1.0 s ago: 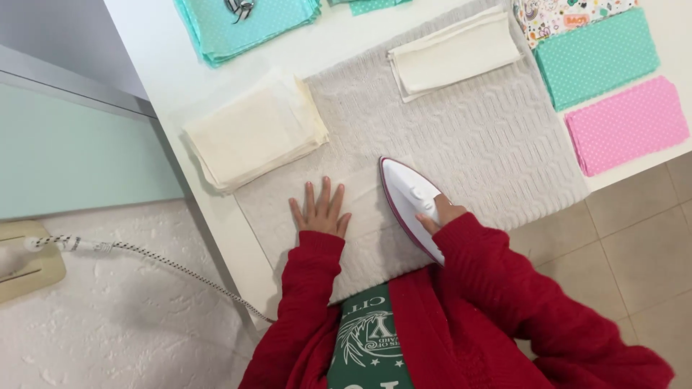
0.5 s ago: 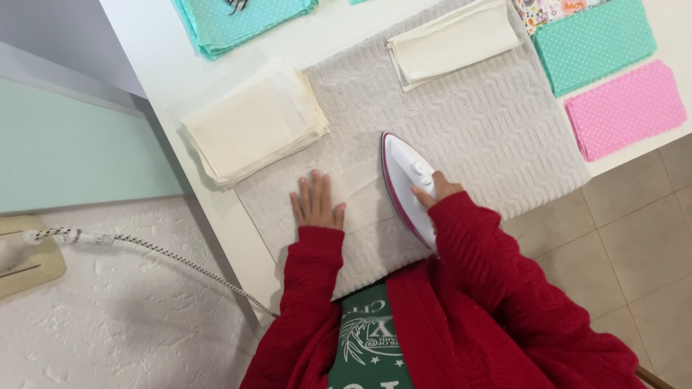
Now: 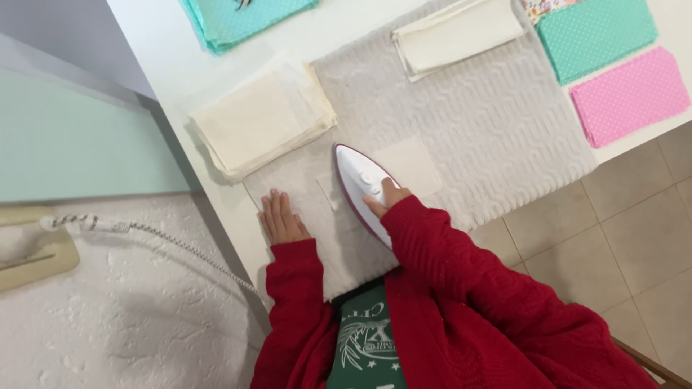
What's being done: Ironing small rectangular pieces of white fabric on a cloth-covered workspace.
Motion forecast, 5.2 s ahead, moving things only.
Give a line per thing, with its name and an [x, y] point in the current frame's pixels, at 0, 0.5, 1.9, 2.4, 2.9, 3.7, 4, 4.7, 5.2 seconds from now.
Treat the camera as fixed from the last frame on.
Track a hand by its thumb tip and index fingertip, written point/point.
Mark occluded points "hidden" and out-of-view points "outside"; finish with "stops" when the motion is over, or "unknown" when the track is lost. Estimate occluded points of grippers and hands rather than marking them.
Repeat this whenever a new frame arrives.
white and magenta iron: [371, 194] [357, 195] [424, 162] [466, 149] [514, 126] stops
left hand: [298, 212]/[286, 191] [300, 212]/[289, 191] [380, 182]/[370, 154] [374, 178]/[359, 150] [329, 180]/[318, 165] [327, 180]/[323, 173] [325, 172]/[323, 170] [323, 172]/[329, 163] [426, 171]/[411, 137]
right hand: [359, 197]/[380, 189] [348, 199]/[368, 192] [415, 160]/[437, 161] [466, 148]/[482, 145] [494, 114]/[506, 90] [411, 149]/[412, 138] [416, 136]/[419, 131] [416, 130]/[418, 135] [421, 131]/[421, 137]

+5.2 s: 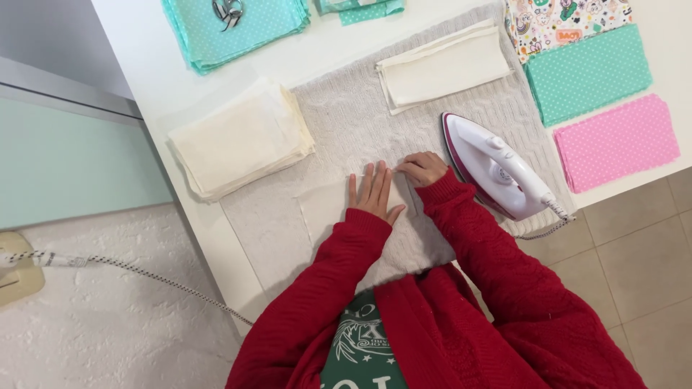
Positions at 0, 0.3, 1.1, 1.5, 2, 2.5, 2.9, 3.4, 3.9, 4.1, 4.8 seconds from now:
white and magenta iron: [494, 168] [494, 168] [487, 161] [457, 175] [445, 166] [428, 162] [417, 160] [406, 161] [389, 165] [381, 167] [353, 176]
left hand: [403, 204]/[388, 170] [403, 204]/[389, 170] [401, 202]/[389, 169] [398, 201]/[387, 169] [370, 188]/[363, 165] [351, 175]/[350, 182] [350, 177]/[351, 185] [335, 182]/[335, 189] [303, 192]/[305, 195] [296, 193]/[300, 195] [261, 205]/[267, 199]
right hand: [399, 163]/[400, 169] [402, 166]/[399, 170] [486, 154]/[506, 145] [450, 181]/[470, 166] [438, 176]/[456, 159] [421, 175]/[437, 155] [411, 172]/[425, 153] [402, 176]/[415, 154] [386, 180]/[397, 160] [376, 184]/[387, 163] [344, 194]/[356, 172]

